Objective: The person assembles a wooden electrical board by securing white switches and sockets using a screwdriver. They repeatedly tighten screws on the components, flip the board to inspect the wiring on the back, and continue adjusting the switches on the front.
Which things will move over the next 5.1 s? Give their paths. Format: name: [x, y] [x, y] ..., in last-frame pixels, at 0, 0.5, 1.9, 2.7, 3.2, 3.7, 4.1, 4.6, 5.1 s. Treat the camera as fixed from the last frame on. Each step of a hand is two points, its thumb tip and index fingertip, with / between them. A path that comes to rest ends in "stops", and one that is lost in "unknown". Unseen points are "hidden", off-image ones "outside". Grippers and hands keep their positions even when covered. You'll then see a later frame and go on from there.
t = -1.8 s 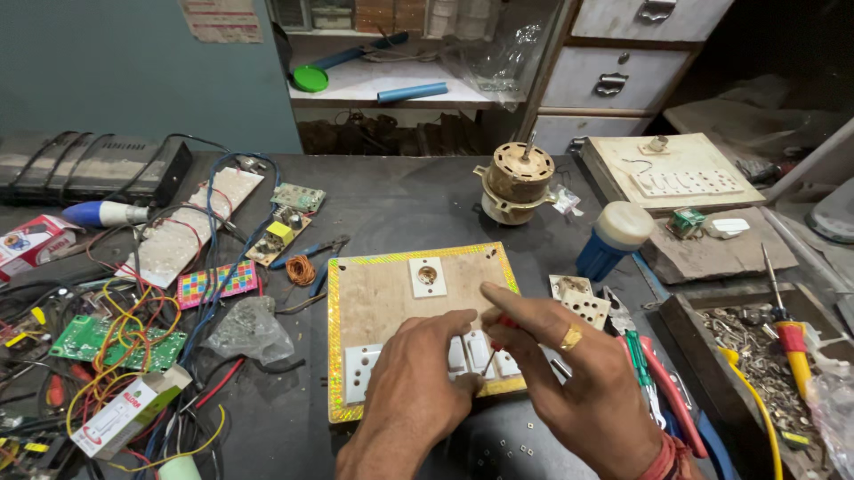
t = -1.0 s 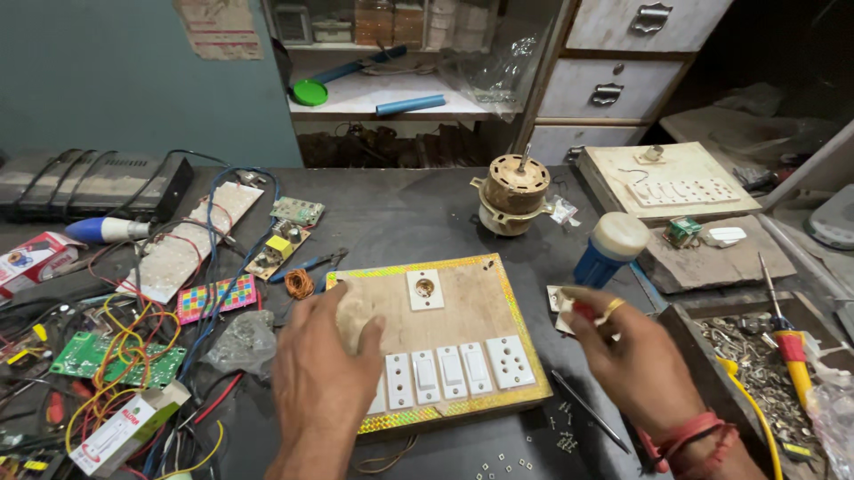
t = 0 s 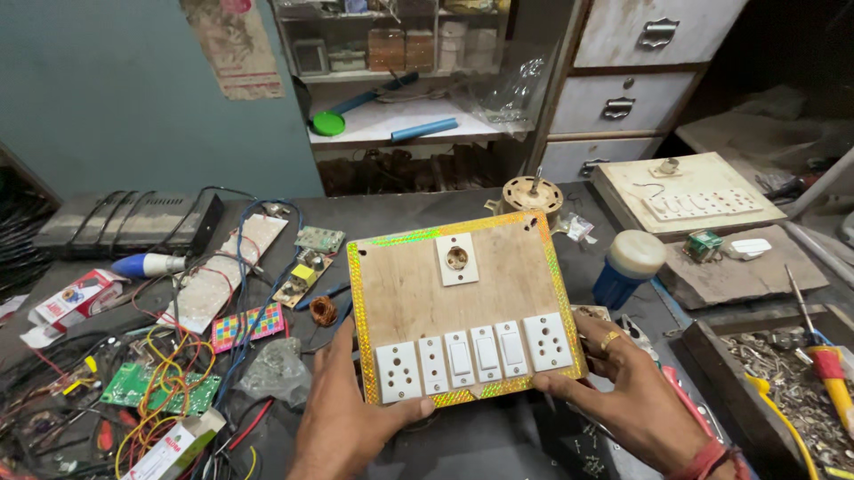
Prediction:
wooden switchboard with yellow border: [464, 309] [461, 308] [453, 313] [457, 312] [479, 296] [515, 343] [503, 341] [509, 328] [511, 326]
left hand: [429, 405]/[359, 310] [429, 392]/[345, 305] [379, 335]/[351, 321] [397, 326]/[348, 319] [399, 328]/[351, 284] [390, 353]/[369, 294] [368, 345]/[363, 314] [375, 350]/[362, 320] [366, 341]/[365, 319]
right hand: [537, 379]/[541, 317] [527, 369]/[550, 322] [529, 365]/[546, 319] [531, 352]/[555, 310] [549, 343]/[566, 293] [594, 344]/[608, 295] [604, 337]/[625, 306] [617, 340]/[643, 307] [620, 336]/[639, 295]

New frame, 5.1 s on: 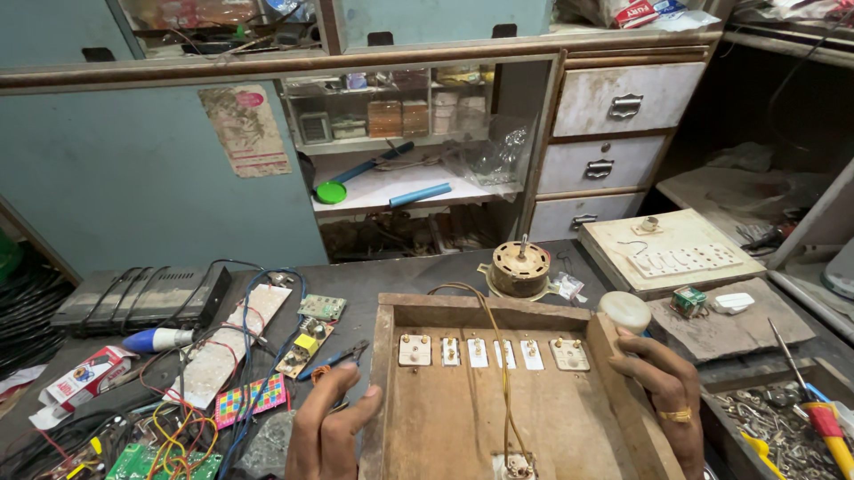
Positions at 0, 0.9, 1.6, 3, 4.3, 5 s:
wooden switchboard with yellow border: [502, 397] [500, 373] [463, 402] [457, 394] [458, 403] [472, 401]
left hand: [372, 416]/[371, 395] [416, 419]/[357, 360] [389, 379]/[358, 403] [317, 384]/[382, 392] [299, 395]/[383, 379] [325, 394]/[402, 385]
right hand: [605, 399]/[617, 361] [577, 417]/[581, 365] [530, 423]/[557, 385] [550, 393]/[544, 361] outside/[442, 429] [431, 451]/[433, 390]

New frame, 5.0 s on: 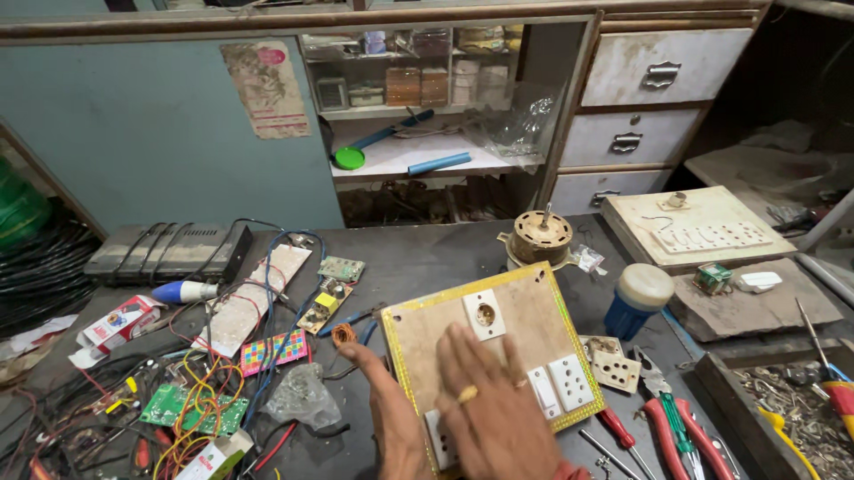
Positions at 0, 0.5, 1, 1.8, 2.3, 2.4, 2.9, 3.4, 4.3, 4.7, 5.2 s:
wooden switchboard with yellow border: [487, 363] [481, 357] [486, 369] [489, 365] [491, 367] [479, 367] [481, 368] [472, 377] [469, 382] [479, 406] [472, 397]
red-handled screwdriver: [621, 432] [621, 432] [621, 432] [621, 432] hidden hidden hidden [617, 433] [627, 332] [624, 349] [595, 345]
left hand: [345, 347]/[418, 345] [330, 363]/[408, 349] [331, 371]/[409, 355] [351, 355]/[403, 351] [361, 353]/[391, 352] [349, 361]/[403, 352] [348, 358]/[395, 362] [387, 335]/[380, 361] [400, 356]/[373, 395] [441, 376]/[391, 357] [562, 459]/[518, 389]
right hand: [446, 407]/[449, 351] [405, 436]/[381, 364] [470, 457]/[436, 404] [473, 476]/[470, 382] [533, 362]/[547, 295] [532, 365]/[540, 303] [578, 371]/[564, 352] [588, 399]/[600, 382] [622, 350]/[629, 311] [620, 353]/[629, 305] [592, 359]/[602, 311]

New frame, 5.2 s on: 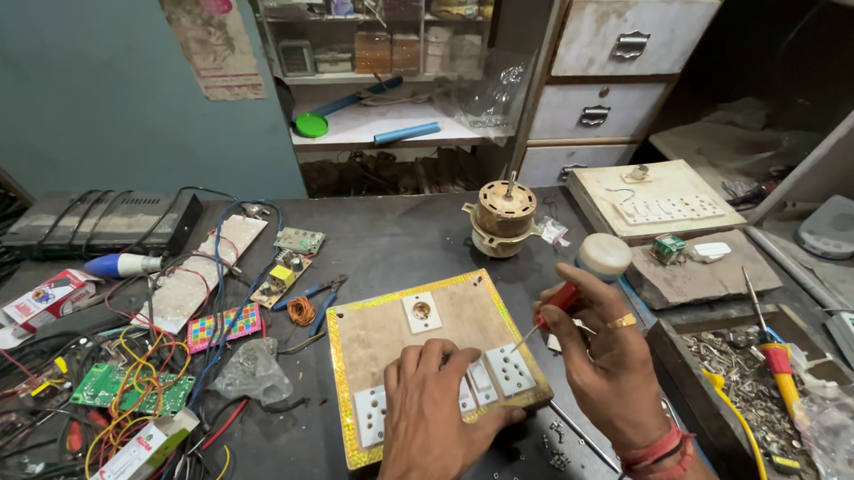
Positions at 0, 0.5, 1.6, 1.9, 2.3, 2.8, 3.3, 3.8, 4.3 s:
red-handled screwdriver: [552, 308] [542, 309] [503, 343] [519, 329] [506, 334] [522, 328] [506, 339] [512, 342] [518, 340]
left hand: [518, 420]/[478, 354] [515, 401]/[486, 353] stops
right hand: [549, 322]/[561, 273] [540, 323]/[546, 275] [527, 328]/[532, 314] [522, 318]/[542, 308] [521, 323]/[519, 318] [550, 317]/[552, 309] [530, 336]/[529, 321] [518, 345]/[516, 329] [519, 344]/[544, 328]

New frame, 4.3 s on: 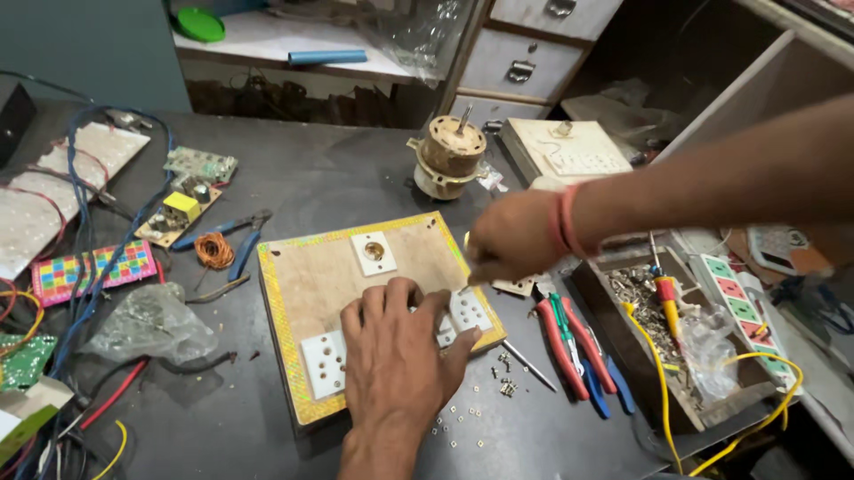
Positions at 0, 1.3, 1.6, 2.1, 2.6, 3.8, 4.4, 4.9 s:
red-handled screwdriver: [470, 281] [513, 257] [492, 252] [486, 274] [479, 268] [479, 267] [476, 273] [483, 280]
right hand: [473, 284]/[495, 269] [525, 267]/[509, 279] [502, 263]/[516, 250] [515, 264]/[522, 256] [505, 257]/[495, 258] [510, 259]/[492, 257] [494, 274]/[499, 260] [507, 268]/[500, 267]

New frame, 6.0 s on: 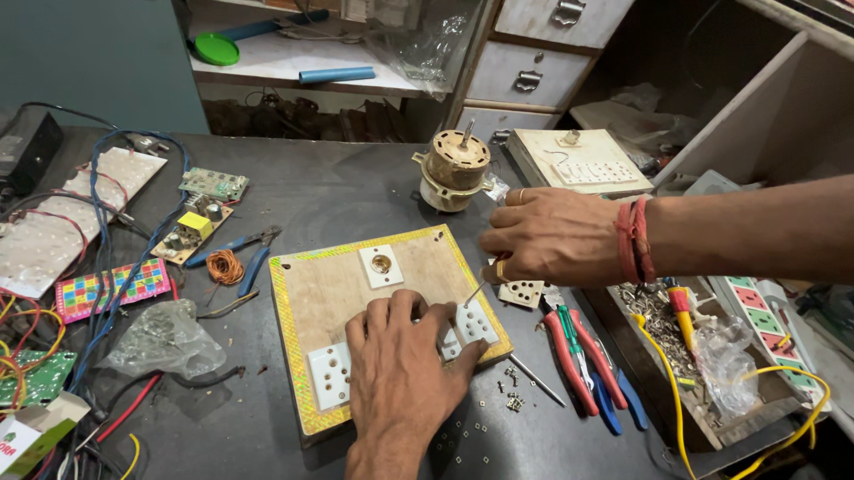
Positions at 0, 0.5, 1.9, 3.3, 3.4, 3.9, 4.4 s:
red-handled screwdriver: [484, 281] [485, 284] [480, 292] [513, 319] stops
right hand: [515, 272]/[507, 271] [508, 278]/[509, 267] [515, 280]/[520, 266] [545, 319]/[546, 311] [543, 318]/[548, 311] [548, 318]/[538, 316] [545, 315]/[545, 309]

